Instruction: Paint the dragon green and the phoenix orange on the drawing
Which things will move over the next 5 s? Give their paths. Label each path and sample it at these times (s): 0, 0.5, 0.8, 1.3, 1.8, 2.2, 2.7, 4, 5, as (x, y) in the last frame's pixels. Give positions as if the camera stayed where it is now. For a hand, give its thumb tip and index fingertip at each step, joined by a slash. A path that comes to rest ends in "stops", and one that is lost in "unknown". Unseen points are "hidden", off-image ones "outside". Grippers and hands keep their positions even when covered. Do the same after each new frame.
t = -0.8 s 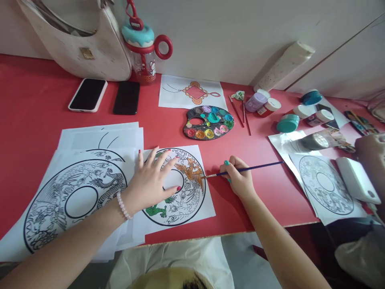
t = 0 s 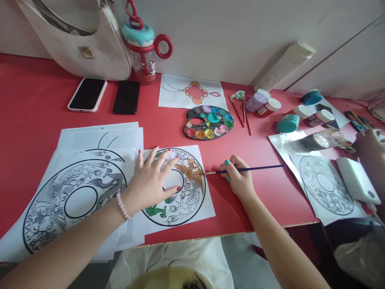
right hand: (225, 160)/(233, 171) (225, 160)/(234, 171) (226, 160)/(234, 171) (225, 162)/(235, 174) (223, 165)/(234, 176) (223, 167)/(235, 178) (222, 168)/(233, 178) (223, 165)/(234, 176) (224, 163)/(235, 175)

